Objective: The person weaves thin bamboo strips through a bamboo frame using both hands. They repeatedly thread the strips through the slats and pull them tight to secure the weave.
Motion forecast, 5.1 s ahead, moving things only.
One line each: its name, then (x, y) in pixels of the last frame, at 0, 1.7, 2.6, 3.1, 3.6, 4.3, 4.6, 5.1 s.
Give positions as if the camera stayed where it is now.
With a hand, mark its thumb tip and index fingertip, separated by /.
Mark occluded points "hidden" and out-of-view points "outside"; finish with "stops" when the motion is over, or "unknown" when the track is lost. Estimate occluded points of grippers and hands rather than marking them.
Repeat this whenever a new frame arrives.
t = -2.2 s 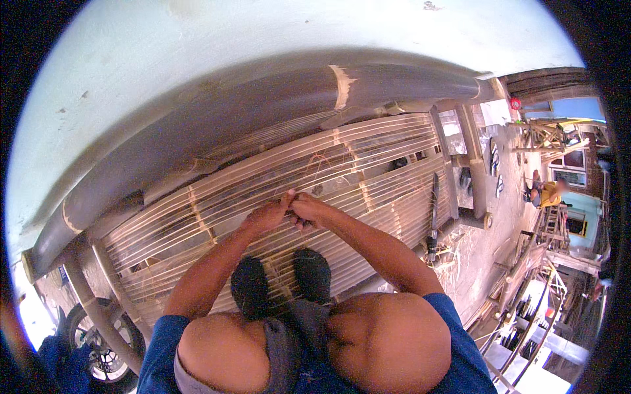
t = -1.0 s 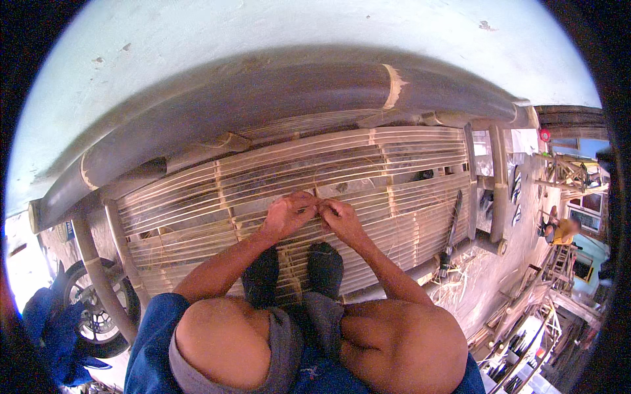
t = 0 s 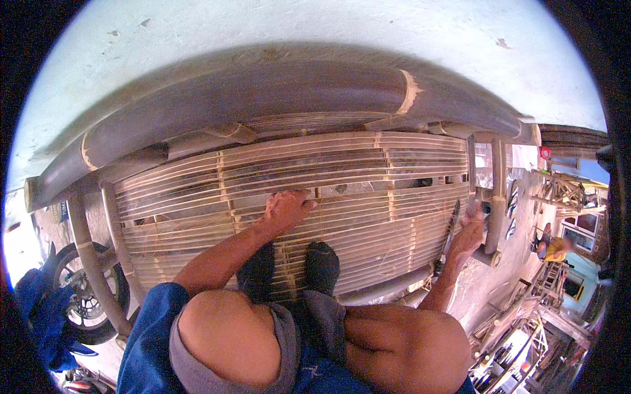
thin bamboo binding strip: (380, 205) (316, 205) (338, 252) (353, 257) stops
thin bamboo binding strip: (390, 187) (390, 187) (390, 187) (390, 187) (390, 187) (388, 183) (411, 189) (428, 166)
left hand: (315, 205)/(307, 196) (326, 232)/(330, 224) (310, 206)/(298, 205) (299, 210)/(299, 195) (329, 199)/(327, 185) (365, 194)/(354, 187) (375, 196)/(369, 186) (381, 186)/(365, 190)
right hand: (468, 215)/(479, 207) (313, 215)/(310, 218) (360, 272)/(360, 281) (392, 213)/(402, 212) (390, 201)/(390, 203) (393, 200)/(398, 196) (423, 188)/(421, 199) (465, 152)/(468, 149)

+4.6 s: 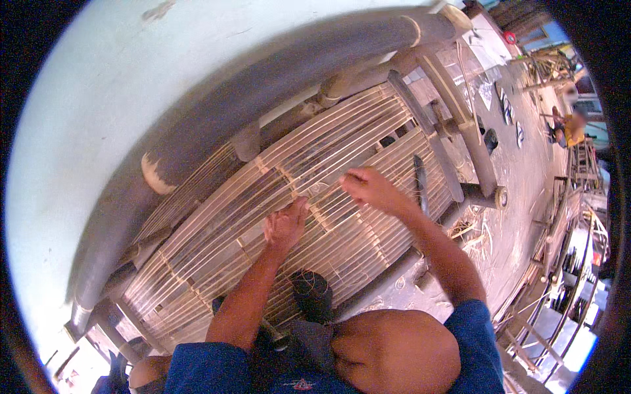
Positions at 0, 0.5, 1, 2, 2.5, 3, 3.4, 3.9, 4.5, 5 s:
thin bamboo binding strip: (325, 190) (329, 154) (315, 189) (313, 191) (328, 179) (321, 186) (316, 201) (317, 200) (375, 194) (311, 194)
left hand: (309, 208)/(301, 201) (313, 193)/(305, 203) (295, 192)/(305, 200) (311, 199)/(307, 194) (316, 194)/(306, 202) (312, 194)/(305, 200) (310, 209)/(312, 199) (309, 209)/(309, 201) (315, 201)/(309, 195) (315, 203)/(311, 199)
right hand: (339, 180)/(348, 191) (363, 108)/(366, 101) (323, 194)/(330, 192) (321, 193)/(329, 190) (345, 179)/(354, 176) (331, 179)/(341, 179) (315, 204)/(316, 209) (342, 177)/(339, 167) (434, 191)/(451, 181) (320, 204)/(307, 188)

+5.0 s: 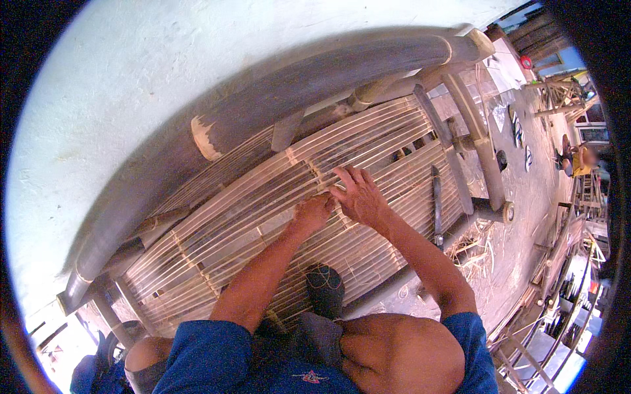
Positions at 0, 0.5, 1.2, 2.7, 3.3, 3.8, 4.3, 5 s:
thin bamboo binding strip: (332, 192) (342, 192) (337, 193) (356, 209) (366, 209) (351, 254) (395, 219) (384, 230)
left hand: (334, 201)/(330, 198) (335, 202)/(329, 201) (338, 203)/(331, 201) (358, 220)/(354, 216) (322, 213)/(318, 201) (320, 207)/(309, 209) (320, 206)/(309, 208) (326, 205)/(316, 199)
right hand: (341, 202)/(331, 185) (355, 195)/(359, 190) (343, 188)/(345, 202) (368, 195)/(368, 216) (398, 217)/(393, 232) (376, 291)/(378, 304) (467, 208)/(448, 211) (446, 233)/(433, 254)

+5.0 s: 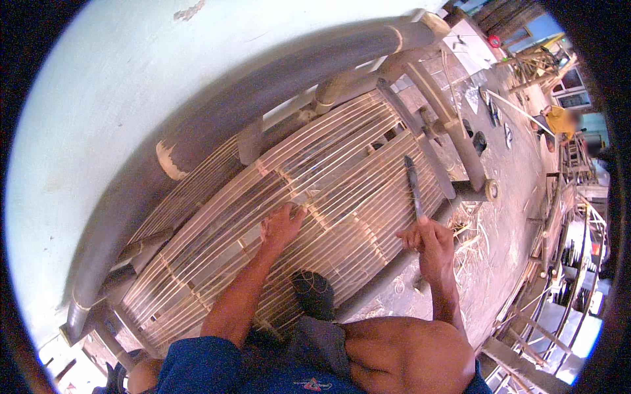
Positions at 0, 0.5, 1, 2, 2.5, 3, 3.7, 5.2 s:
machete with dark handle: (416, 200) (416, 200) (416, 200) (416, 200) (416, 200) (428, 191) (428, 134) (414, 226)
left hand: (304, 210)/(295, 207) (330, 208)/(323, 188) (331, 203)/(326, 184) (351, 194)/(339, 174) (353, 189)/(337, 173) (355, 186)/(340, 170) (356, 186)/(342, 169) (374, 138)/(368, 141)
right hand: (424, 220)/(415, 243) (389, 265)/(397, 266) (375, 150)/(379, 147) (376, 144)/(383, 148) (409, 224)/(425, 211) (432, 235)/(437, 230) (454, 186)/(458, 164) (413, 266)/(423, 259)

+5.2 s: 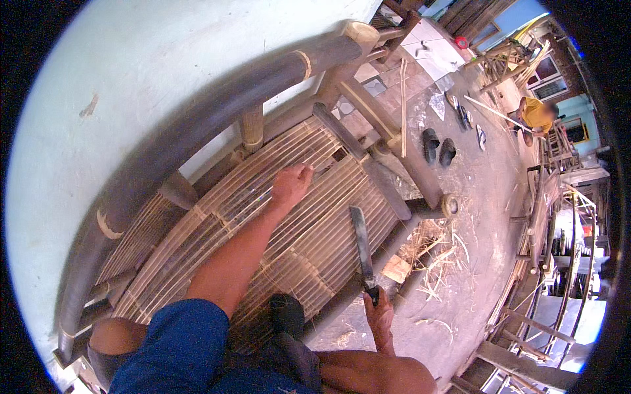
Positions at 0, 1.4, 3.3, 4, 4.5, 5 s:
thin bamboo binding strip: (320, 169) (307, 184) (311, 188) (360, 207) (357, 210) (318, 185)
left hand: (311, 169)/(307, 172) (301, 186)/(301, 193) (309, 196)/(310, 192) (312, 193)/(302, 199) stops
right hand: (368, 294)/(379, 285) (308, 192)/(314, 197) (314, 187)/(324, 187) (428, 223)/(443, 220) (394, 235)/(404, 226) (329, 176)/(327, 182)

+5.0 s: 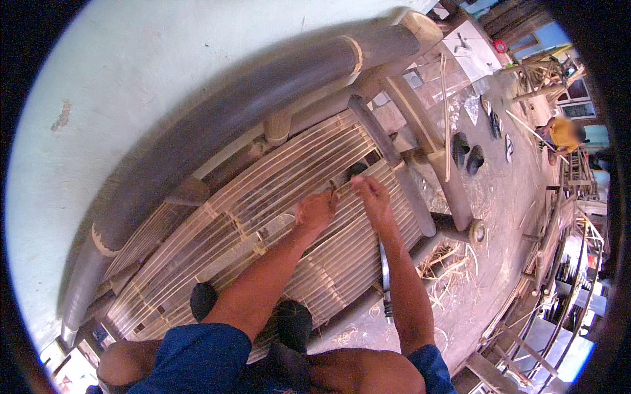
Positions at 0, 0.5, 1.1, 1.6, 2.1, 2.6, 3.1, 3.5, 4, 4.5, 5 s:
thin bamboo binding strip: (344, 187) (357, 199) (335, 187) hidden hidden hidden (332, 187) (363, 164) (336, 182) stops
left hand: (337, 197)/(328, 199) (357, 206)/(353, 195) (325, 238)/(327, 219) (229, 268)/(218, 257) (225, 263)/(222, 258) (280, 244)/(274, 228) (319, 200)/(311, 205) (342, 199)/(327, 188) (324, 185)/(329, 188) (327, 191)/(323, 179) (335, 183)/(331, 185)
right hand: (358, 181)/(355, 186) (378, 174)/(377, 190) (347, 181)/(346, 187) (346, 172)/(347, 168) (347, 172)/(349, 167) (345, 179)/(347, 172) (349, 176)/(352, 172) (396, 133)/(396, 150) (342, 167)/(347, 166) (326, 183)/(331, 194) (329, 181)/(332, 191)

